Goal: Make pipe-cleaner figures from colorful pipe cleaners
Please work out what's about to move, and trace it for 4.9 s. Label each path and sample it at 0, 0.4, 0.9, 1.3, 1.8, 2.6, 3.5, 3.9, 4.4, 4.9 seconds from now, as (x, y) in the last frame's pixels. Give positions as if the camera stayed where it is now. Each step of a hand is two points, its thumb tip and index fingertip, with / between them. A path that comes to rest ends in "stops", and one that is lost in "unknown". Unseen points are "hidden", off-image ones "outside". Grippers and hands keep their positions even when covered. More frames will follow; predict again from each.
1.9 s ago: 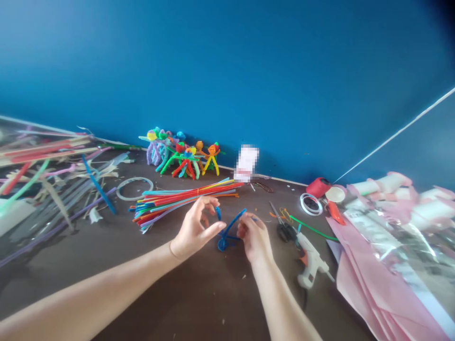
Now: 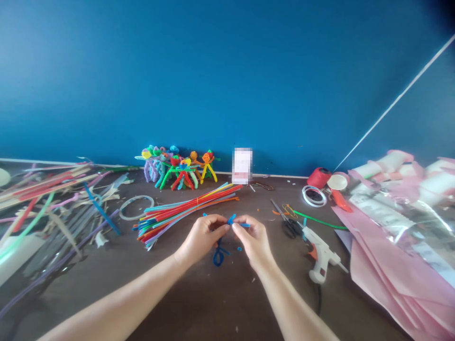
blue pipe-cleaner figure: (221, 239) (219, 241) (222, 232) (218, 230) (215, 237) (216, 228) (213, 236) (212, 230) (213, 246) (212, 240)
left hand: (230, 226)/(230, 227) (231, 224)/(230, 231) (229, 238)/(230, 243) (221, 235)/(224, 237) (223, 226)/(223, 229) (220, 232)/(225, 234) (221, 237)/(226, 243) (220, 230)/(223, 234) (224, 232)/(227, 233) (222, 242)/(227, 249)
right hand: (233, 224)/(233, 226) (234, 223)/(233, 225) (235, 229)/(235, 234) (234, 230)/(231, 236) (232, 228)/(231, 232) (231, 234)/(226, 236) (231, 232)/(232, 231) (230, 231)/(225, 234) (234, 229)/(235, 227) (229, 237)/(232, 235)

